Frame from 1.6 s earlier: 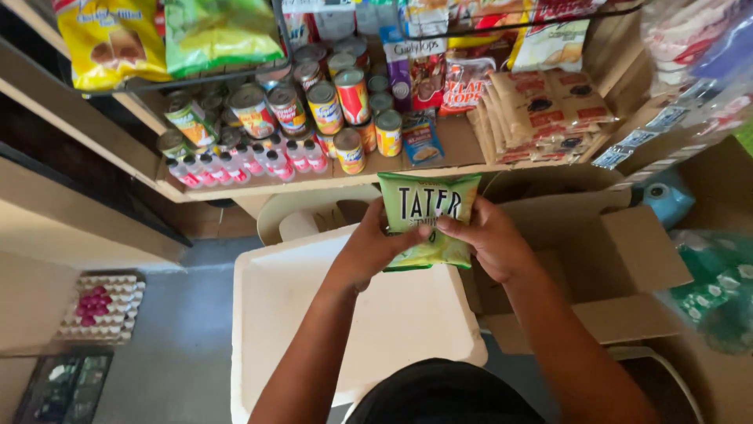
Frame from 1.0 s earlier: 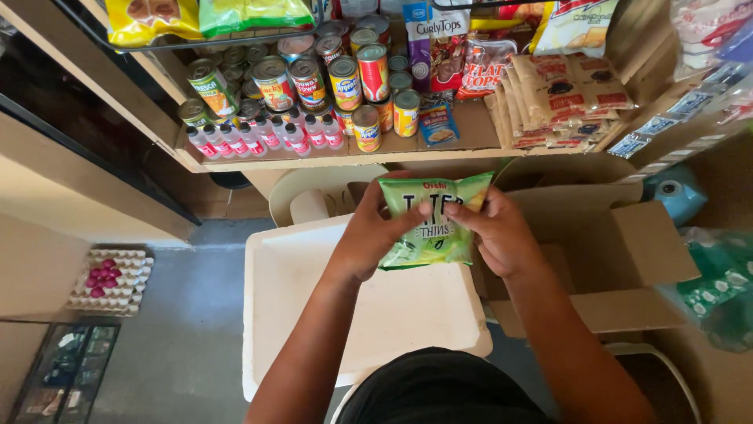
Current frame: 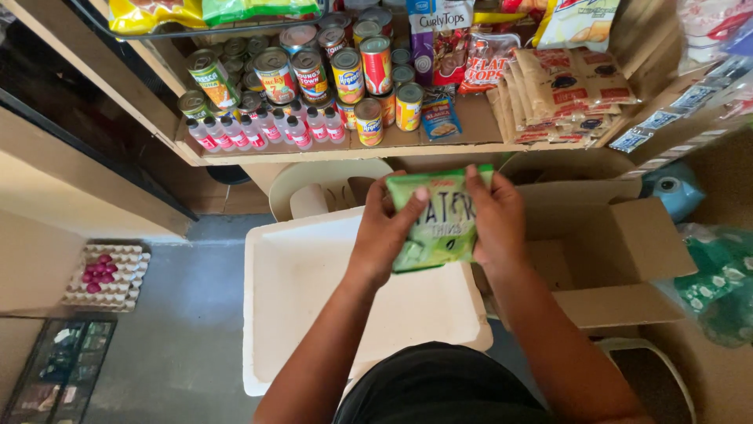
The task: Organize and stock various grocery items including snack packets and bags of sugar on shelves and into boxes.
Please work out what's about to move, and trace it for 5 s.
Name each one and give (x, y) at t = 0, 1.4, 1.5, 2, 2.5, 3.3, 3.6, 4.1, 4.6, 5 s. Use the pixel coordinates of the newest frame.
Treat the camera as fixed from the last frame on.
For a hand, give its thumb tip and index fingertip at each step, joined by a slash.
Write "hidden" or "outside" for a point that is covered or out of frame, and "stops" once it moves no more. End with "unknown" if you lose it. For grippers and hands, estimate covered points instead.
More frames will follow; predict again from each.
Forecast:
green Tater Thins snack bag: (435, 219) (410, 179) (403, 170) (297, 66) outside outside outside outside outside outside
left hand: (422, 192)/(407, 176) (381, 186)/(364, 176) (367, 178)/(352, 172) (247, 102)/(227, 89) (207, 10)/outside outside (223, 8)/outside (220, 18)/outside (243, 41)/outside (256, 45)/(194, 2)
right hand: (473, 171)/(466, 180) (438, 187)/(431, 174) (432, 180)/(433, 168) (330, 127)/(338, 57) (273, 20)/outside outside (269, 3)/outside (270, 20)/outside (272, 38)/outside (275, 42)/outside

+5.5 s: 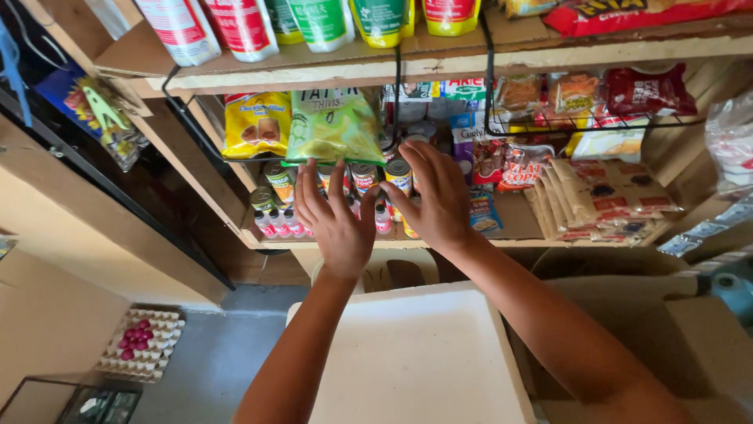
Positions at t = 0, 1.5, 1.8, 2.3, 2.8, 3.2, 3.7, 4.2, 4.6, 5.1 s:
stack of brown sugar bags: (600, 198) (628, 197) (617, 197) (617, 202) (616, 241) (628, 271) (603, 366) (566, 344) (573, 384) (573, 384)
white Loaded snack packet: (608, 141) (608, 141) (608, 141) (608, 141) (608, 141) (608, 141) (608, 141) (608, 141) (608, 141) (602, 200)
left hand: (375, 186)/(338, 163) (586, 178)/(551, 192) (570, 185)/(561, 201) (582, 186)/(558, 190) (572, 233)/(553, 245) (592, 266)/(571, 271) (575, 341)/(594, 362) (578, 350)/(569, 354) (589, 272)/(577, 267) (564, 223)/(536, 223)
right hand: (386, 184)/(405, 146) (660, 233)/(648, 231) (681, 223)/(664, 221) (647, 202)/(630, 205) (645, 246)/(626, 239) (662, 279)/(636, 264) (627, 358)/(612, 368) (581, 356)/(573, 352) (647, 269)/(655, 258) (594, 217)/(623, 212)

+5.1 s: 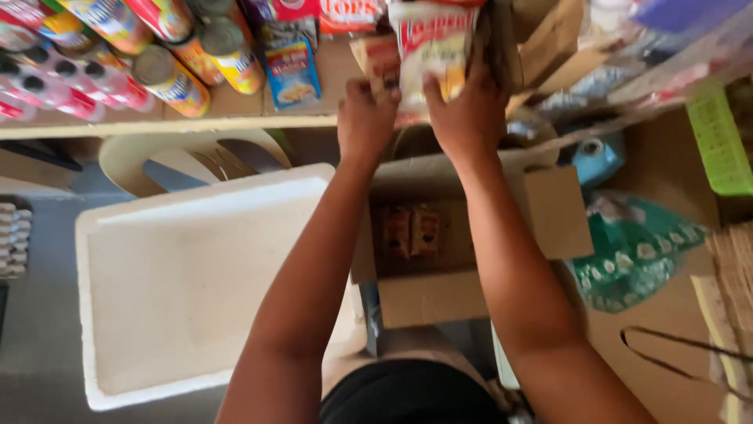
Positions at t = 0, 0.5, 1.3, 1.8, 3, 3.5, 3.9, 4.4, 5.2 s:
white Loaded snack packet: (435, 53) (439, 225) (398, 245) (378, 267) (218, 291) (255, 287) (239, 277) hidden hidden
brown Victoria sugar bag: (380, 68) (411, 238) hidden hidden hidden hidden (398, 258) stops
left hand: (394, 90)/(362, 88) (419, 238)/(397, 225) (400, 237)/(391, 230) (373, 228)/(373, 224) (228, 256)/(223, 249) (250, 252)/(254, 239) (214, 250)/(207, 186) unknown
right hand: (427, 82)/(468, 73) (448, 228)/(457, 215) (415, 264)/(423, 228) (403, 244)/(403, 228) (316, 185)/(299, 195) (338, 195)/(333, 184) (336, 226)/(347, 166) unknown

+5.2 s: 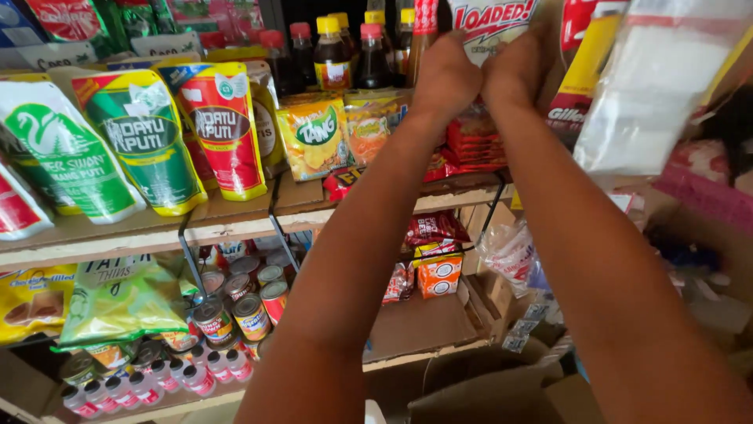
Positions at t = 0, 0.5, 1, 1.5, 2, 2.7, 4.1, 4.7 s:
right hand: (501, 54)/(518, 42) (493, 130)/(497, 120) (448, 288)/(446, 275) outside outside outside outside outside

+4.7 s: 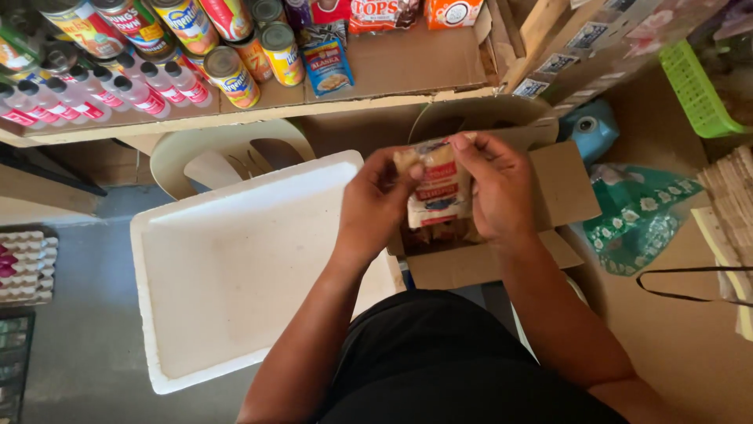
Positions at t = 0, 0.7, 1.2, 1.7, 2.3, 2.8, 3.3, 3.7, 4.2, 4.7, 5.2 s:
brown Victoria sugar bag: (435, 183) (423, 159) (431, 168) (410, 170) (402, 167) (427, 154) (434, 160) (427, 158) (452, 185) (439, 201) (424, 200)
left hand: (421, 170)/(416, 156) (429, 174)/(420, 157) (434, 179)/(416, 155) (411, 153)/(402, 142) (405, 150)/(395, 131) (425, 185)/(413, 162) (426, 178)/(412, 154) (424, 184)/(412, 157) (435, 222)/(433, 178) (422, 212)/(415, 196) (419, 191)/(410, 181)
right hand: (461, 145)/(456, 146) (444, 151)/(442, 128) (435, 173)/(433, 153) (427, 197)/(421, 173) (419, 197)/(413, 192) (431, 186)/(433, 161) (439, 194)/(448, 176) (433, 198)/(433, 171) (461, 193)/(436, 169) (441, 196)/(437, 181) (437, 190)/(434, 176)

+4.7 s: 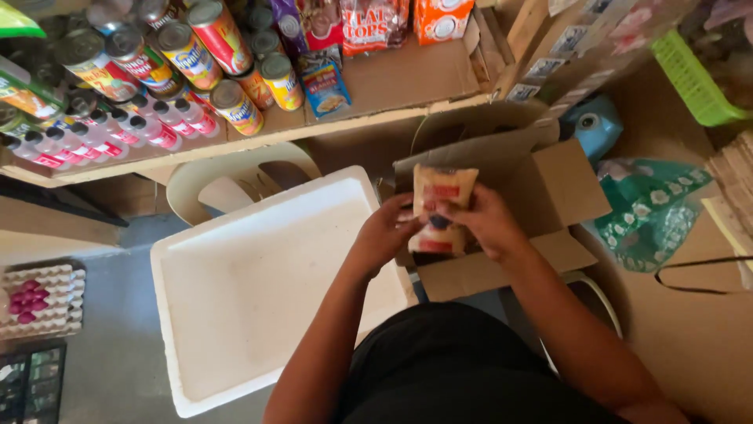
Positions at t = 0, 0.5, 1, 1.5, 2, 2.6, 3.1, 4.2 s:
brown Victoria sugar bag: (441, 210) (425, 211) (440, 165) (447, 72) (446, 63) (439, 60) (441, 78) (441, 78)
brown Victoria sugar bag: hidden hidden hidden (458, 197) (458, 197) (458, 197) (458, 197) (458, 221)
left hand: (425, 221)/(418, 206) (419, 202)/(411, 193) (433, 183)/(428, 164) (444, 83)/(427, 67) (448, 100)/(424, 66) (449, 92)/(435, 51) (438, 122)/(432, 76) (455, 240)/(446, 238)
right hand: (443, 205)/(439, 191) (438, 200)/(434, 186) (459, 137)/(458, 126) (460, 88)/(465, 58) (455, 90)/(462, 58) (456, 91)/(456, 56) (462, 132)/(466, 106) (457, 232)/(455, 226)

